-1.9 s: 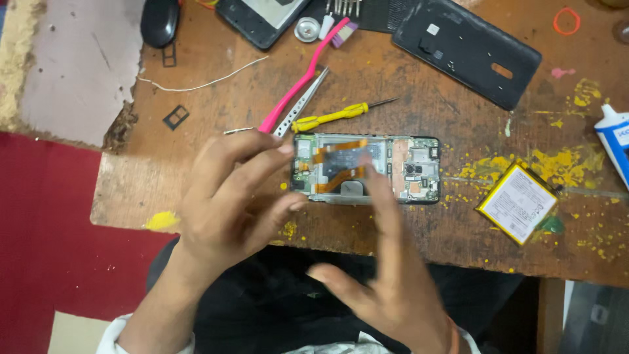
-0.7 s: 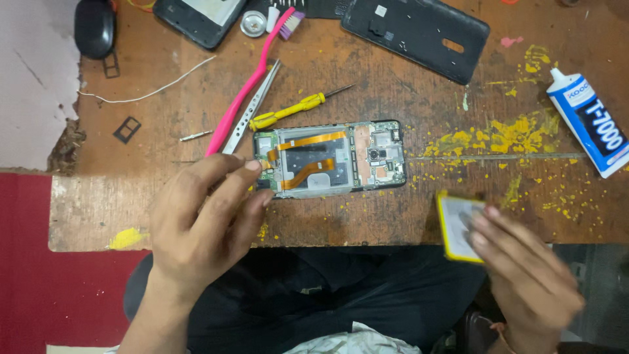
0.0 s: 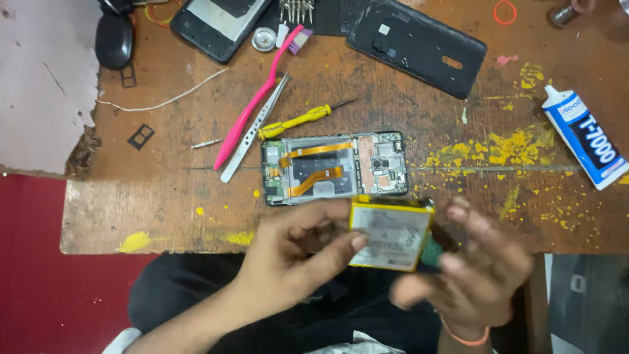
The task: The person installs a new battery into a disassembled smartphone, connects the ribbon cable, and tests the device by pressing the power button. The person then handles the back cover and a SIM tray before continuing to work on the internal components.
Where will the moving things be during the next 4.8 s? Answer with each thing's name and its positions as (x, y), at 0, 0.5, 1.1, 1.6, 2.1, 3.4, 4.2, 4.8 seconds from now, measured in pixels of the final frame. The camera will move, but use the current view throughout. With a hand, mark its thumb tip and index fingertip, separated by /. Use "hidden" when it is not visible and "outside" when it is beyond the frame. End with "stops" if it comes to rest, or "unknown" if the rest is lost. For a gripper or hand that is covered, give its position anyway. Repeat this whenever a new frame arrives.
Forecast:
yellow-edged phone battery: (389, 235) (372, 226) (406, 179) (355, 163) (348, 160) (346, 166) stops
opened black smartphone: (335, 168) (335, 168) (335, 168) (335, 168) (335, 168) (366, 160) (371, 164) (371, 162)
left hand: (353, 246)/(363, 222) (341, 233)/(345, 208) (329, 188)/(340, 155) (316, 176)/(305, 138) (302, 190)/(304, 152) (357, 228)/(375, 184) (358, 227)/(376, 188) (358, 235)/(366, 198)
right hand: (400, 297)/(442, 247) (407, 236)/(408, 197) (441, 181)/(468, 164) (369, 198)/(390, 165) (367, 195)/(377, 165) (394, 212)/(408, 194) stops

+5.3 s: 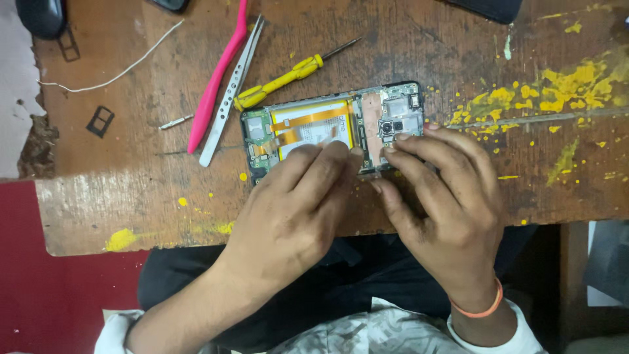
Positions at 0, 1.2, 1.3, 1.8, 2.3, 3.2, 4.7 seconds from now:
left hand: (339, 204)/(352, 157) (353, 193)/(349, 151) (351, 197)/(353, 149) (343, 204)/(363, 153) (349, 210)/(358, 166) (354, 227)/(365, 203) (343, 190)/(351, 135)
right hand: (380, 179)/(394, 154) (384, 183)/(393, 152) (385, 183)/(392, 151) (384, 182)/(396, 155) (383, 179)/(394, 151) (384, 180)/(397, 151) (387, 185)/(389, 168)

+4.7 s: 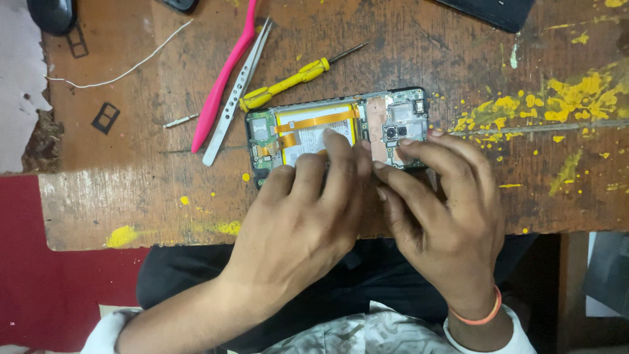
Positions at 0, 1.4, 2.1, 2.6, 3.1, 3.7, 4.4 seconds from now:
opened black smartphone: (337, 136) (334, 135) (345, 135) (335, 141) (330, 132) (330, 132) (324, 124)
left hand: (341, 193)/(349, 138) (357, 197)/(351, 152) (279, 156)/(227, 130) (314, 179)/(340, 135) (330, 176)/(344, 123) (325, 173)/(342, 133) (345, 182)/(337, 130)
right hand: (386, 188)/(387, 171) (384, 190)/(391, 168) (384, 188)/(378, 149) (376, 190)/(369, 152) (371, 183)/(367, 146) (371, 182)/(367, 145) (373, 176)/(375, 147)

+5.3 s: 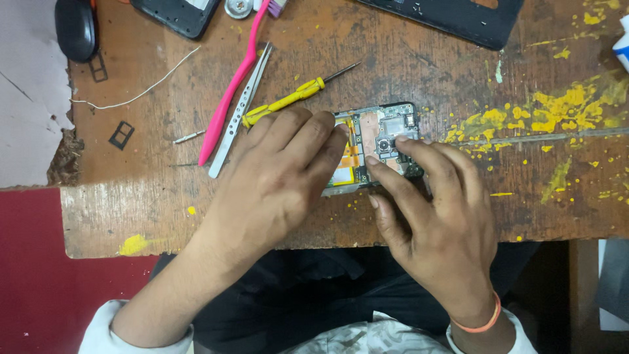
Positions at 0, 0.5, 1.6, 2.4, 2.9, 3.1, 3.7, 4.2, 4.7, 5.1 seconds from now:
opened black smartphone: (334, 152) (333, 151) (330, 151) (334, 149) (315, 157) (315, 160) (310, 106) (296, 101) (379, 192) (370, 188)
left hand: (322, 168)/(337, 128) (321, 163)/(346, 121) (351, 200)/(338, 154) (338, 165)/(350, 118) (314, 208)/(309, 150) (318, 197)/(311, 146) (273, 148)/(302, 71) (296, 123)/(280, 95) (358, 210)/(342, 189) (352, 211)/(338, 190)
right hand: (373, 195)/(373, 163) (370, 194)/(370, 162) (378, 199)/(381, 167) (369, 194)/(372, 162) (417, 187)/(420, 136) (417, 193)/(423, 139) (406, 188)/(431, 120) (393, 188)/(438, 106) (426, 203)/(436, 179) (418, 195)/(430, 175)

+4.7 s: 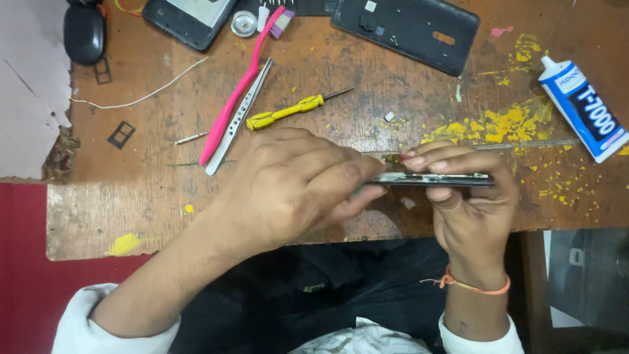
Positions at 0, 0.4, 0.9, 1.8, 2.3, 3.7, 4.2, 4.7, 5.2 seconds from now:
opened black smartphone: (395, 179) (387, 175) (381, 174) (386, 166) (385, 160) (376, 184) (397, 165) (391, 152) (371, 145)
left hand: (378, 191)/(370, 169) (372, 192)/(363, 172) (369, 189)/(365, 165) (322, 177)/(339, 106) (295, 172)/(299, 146) (289, 155)/(307, 143) (304, 194)/(322, 156) (295, 190)/(313, 148) (283, 185)/(296, 148)
right hand: (432, 192)/(440, 176) (427, 185)/(436, 171) (424, 184)/(438, 171) (436, 181)/(453, 173) (442, 172)/(460, 168) (447, 170)/(447, 166) (484, 165)/(477, 142) (490, 175)/(461, 151) (430, 198)/(437, 170)

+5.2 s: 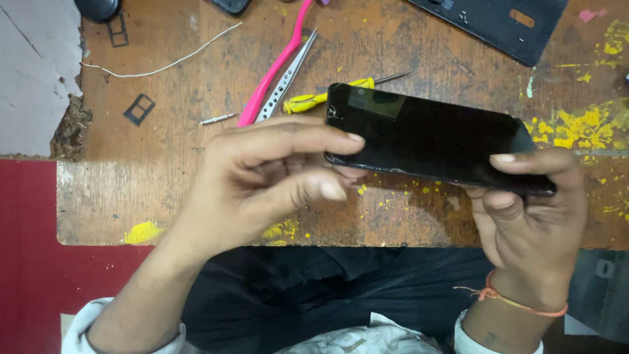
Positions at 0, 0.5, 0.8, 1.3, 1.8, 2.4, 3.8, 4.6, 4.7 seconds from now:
opened black smartphone: (437, 140) (438, 138) (435, 137) (431, 137) (428, 148) (428, 146) (412, 151) (458, 196) (450, 187)
left hand: (333, 185)/(350, 141) (342, 173)/(353, 156) (338, 167)/(351, 153) (309, 177)/(358, 161) (372, 191)/(400, 129) (406, 192)/(437, 165) (412, 202)/(428, 184) (363, 169)/(367, 158) (363, 189)/(366, 156)
right hand: (498, 204)/(506, 170) (497, 197)/(511, 172) (482, 189)/(507, 181) (477, 202)/(490, 189) (477, 204)/(494, 197) (473, 205)/(488, 200) (453, 204)/(464, 204) (476, 191)/(510, 159) (490, 176)/(505, 155)

